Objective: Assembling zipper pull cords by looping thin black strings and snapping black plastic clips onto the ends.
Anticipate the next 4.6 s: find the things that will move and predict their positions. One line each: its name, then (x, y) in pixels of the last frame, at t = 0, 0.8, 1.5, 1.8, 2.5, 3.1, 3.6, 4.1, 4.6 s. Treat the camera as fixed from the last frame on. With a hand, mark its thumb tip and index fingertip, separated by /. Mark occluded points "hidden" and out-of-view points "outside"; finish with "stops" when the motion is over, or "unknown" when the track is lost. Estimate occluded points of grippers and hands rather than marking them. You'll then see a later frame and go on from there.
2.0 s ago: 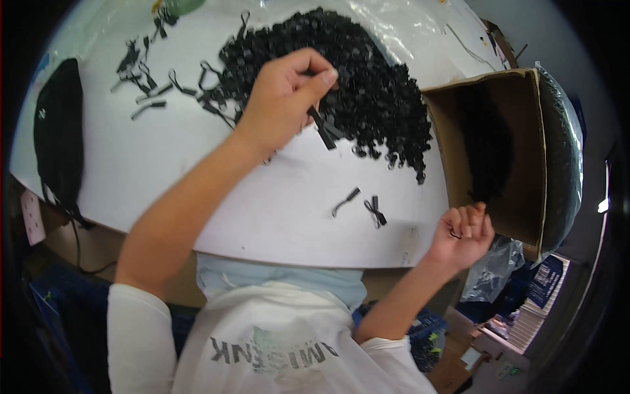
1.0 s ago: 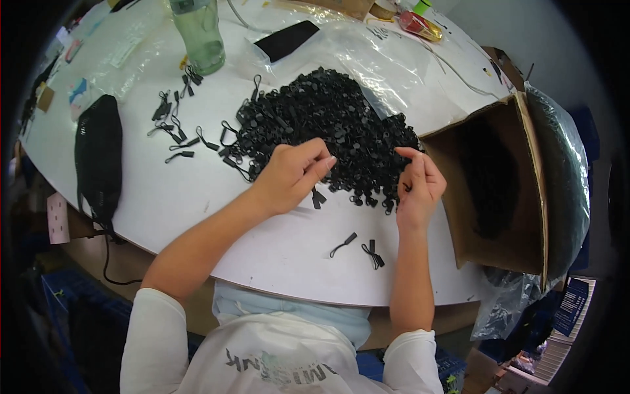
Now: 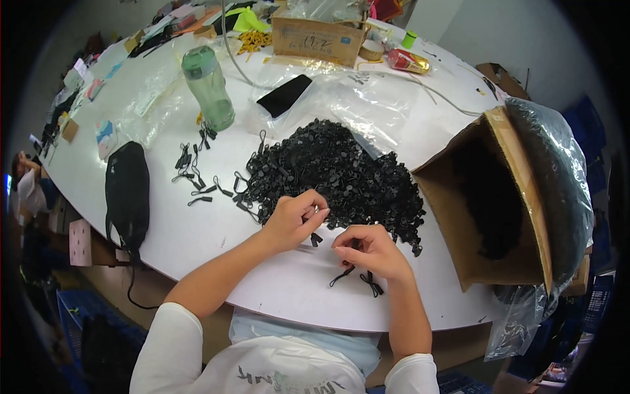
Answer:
black zipper pull cord: (352, 246) hidden hidden hidden hidden (349, 235) (343, 235) (338, 239) hidden
small bunch of black pull cords: (315, 238) (314, 232) (313, 231) (312, 233) (313, 236) (313, 243) (313, 248) (327, 252) (324, 249)
left hand: (324, 211)/(320, 210) (319, 206)/(317, 205) (319, 205)/(314, 205) (320, 206)/(315, 207) (324, 212)/(320, 211) (328, 222)/(320, 222) (333, 224)/(324, 225) (337, 225)/(333, 227) (334, 219)/(330, 220)
right hand: (339, 252)/(337, 250) (372, 211)/(366, 206) (336, 233)/(346, 230) (352, 228)/(359, 230) (360, 227)/(363, 229) (343, 233)/(347, 229) (338, 234)/(343, 233) (329, 239)/(336, 239) (328, 237)/(330, 235)

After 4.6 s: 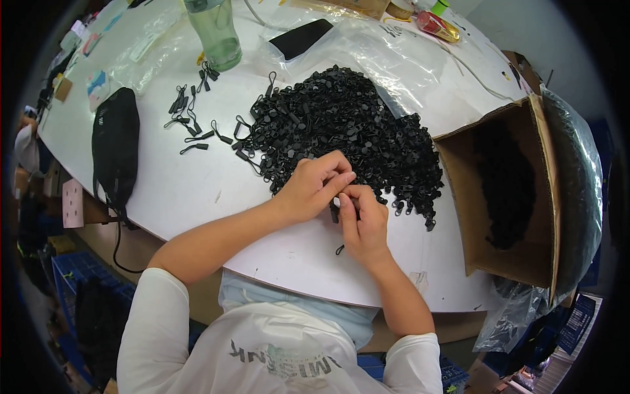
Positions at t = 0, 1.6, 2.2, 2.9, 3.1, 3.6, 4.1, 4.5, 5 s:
small bunch of black pull cords: (335, 212) (328, 226) (317, 219) (310, 213) (316, 213) (319, 219) (313, 214) (322, 210) (334, 206)
left hand: (350, 179)/(344, 179) (351, 185)/(344, 188) (349, 181)/(339, 192) (344, 174)/(335, 188) (344, 171)/(336, 185) (349, 185)/(353, 180) (342, 186)/(347, 180) (335, 188)/(346, 181) (337, 193)/(349, 182)
right hand: (340, 198)/(343, 196) (347, 195)/(354, 189) (348, 202)/(356, 202) (339, 203)/(349, 193) (349, 195)/(358, 197) (344, 198)/(348, 192) (347, 199)/(351, 197) stops

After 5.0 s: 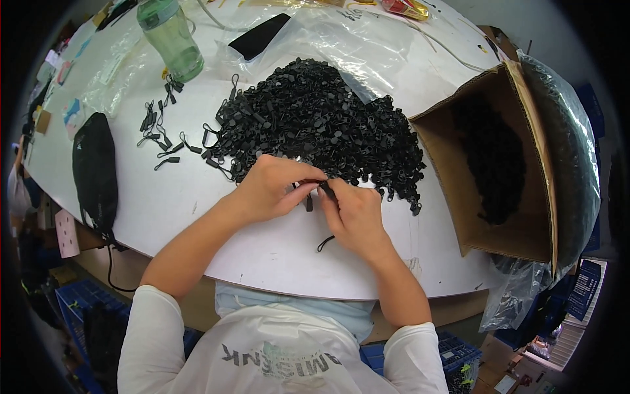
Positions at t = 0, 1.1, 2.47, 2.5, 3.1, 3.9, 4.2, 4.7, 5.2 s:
black zipper pull cord: (328, 190) (320, 186) (324, 168) (325, 169) (335, 201) hidden hidden hidden hidden
small bunch of black pull cords: (309, 202) (306, 204) (294, 198) (294, 198) (294, 198) (294, 198) hidden hidden hidden
black zipper pull cord: (325, 242) (325, 242) (325, 242) (325, 242) (325, 242) (307, 234) hidden hidden hidden
small bunch of black pull cords: hidden hidden (359, 251) (359, 251) (359, 251) hidden hidden hidden (431, 151)
left hand: (311, 188)/(321, 176) (314, 178)/(316, 168) (305, 142)/(288, 160) (306, 144)/(288, 162) (317, 174)/(292, 177) (272, 124)/(268, 141) (273, 122)/(261, 138) (285, 128)/(270, 140) (295, 141)/(280, 149)
right hand: (325, 194)/(328, 193) (319, 199)/(328, 203) (327, 177)/(338, 178) (328, 179)/(338, 178) (336, 211)/(350, 212) (303, 264)/(323, 207) (276, 214)/(278, 170) (295, 171)/(311, 175) (461, 109)/(451, 116)

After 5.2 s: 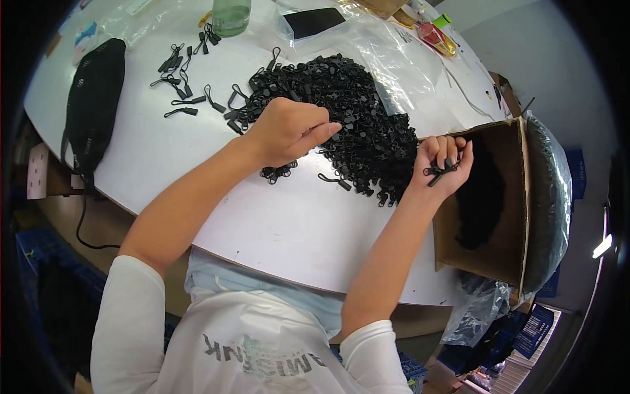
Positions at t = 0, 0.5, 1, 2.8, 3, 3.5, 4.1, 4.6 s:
small bunch of black pull cords: (440, 170) (406, 190) hidden (336, 182) (396, 180) (365, 172) (355, 173) (337, 174)
left hand: (332, 127)/(312, 131) (331, 130)/(312, 134) (335, 132)/(313, 135) (320, 161)/(317, 155) (327, 146)/(321, 143) (329, 152)/(321, 150) (330, 151)/(319, 150) (335, 152)/(329, 150)
right hand: (472, 143)/(464, 147) (431, 187)/(426, 175) (391, 145)/(370, 153) (336, 190)/(340, 185) (387, 181)/(385, 177) (351, 162)/(350, 173) (341, 167)/(347, 180) (323, 175)/(330, 168)

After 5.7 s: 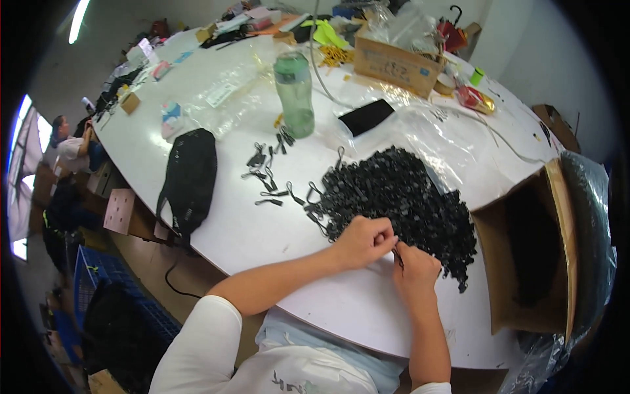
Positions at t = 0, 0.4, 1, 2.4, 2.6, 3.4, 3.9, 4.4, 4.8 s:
small bunch of black pull cords: (398, 258) (393, 259) (389, 260) (385, 254) (377, 252) (395, 269) (394, 261) (388, 263) (397, 266)
left hand: (394, 239)/(385, 240) (394, 237)/(385, 239) (395, 244)/(386, 245) (378, 242)/(390, 239) (376, 243)/(388, 238) (394, 263)/(396, 257) (386, 242)/(390, 238) (388, 248)/(393, 244) (393, 245)/(384, 247)
right hand: (398, 254)/(399, 249) (393, 254)/(393, 250) (391, 258)/(393, 258) (383, 257)/(390, 254) (382, 261)/(388, 255) (386, 261)/(397, 262) (387, 260)/(392, 261) (383, 268)/(390, 264) (391, 259)/(398, 256)

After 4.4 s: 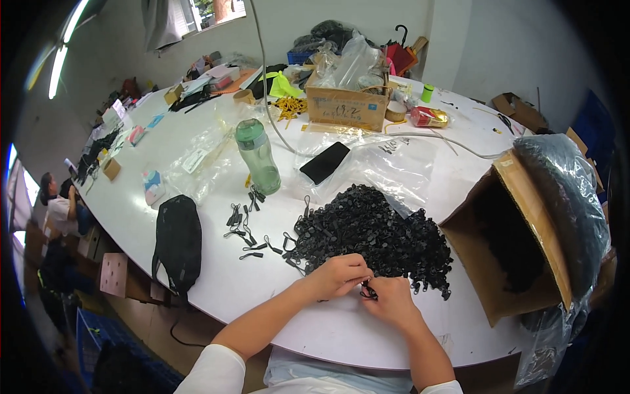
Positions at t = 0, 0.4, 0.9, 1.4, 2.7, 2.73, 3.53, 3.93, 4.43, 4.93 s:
black zipper pull cord: hidden hidden hidden hidden hidden hidden (381, 277) (380, 285) (368, 281) (373, 281)
left hand: (364, 279)/(367, 274) (368, 275)/(360, 279) (352, 257)/(335, 267) (333, 236)/(330, 251) (363, 276)/(363, 273) (363, 276)/(362, 274) (360, 272)/(359, 270) (361, 273)/(359, 273) (365, 278)/(357, 278) (365, 264)/(360, 275)
right hand: (364, 297)/(370, 292) (368, 287)/(374, 284) (365, 286)/(371, 280) (508, 251)/(495, 246) (394, 271)/(387, 279) (393, 270)/(387, 278) (378, 276)/(378, 275) (374, 281)/(377, 280) (368, 286)/(369, 283) (368, 282)/(373, 275)

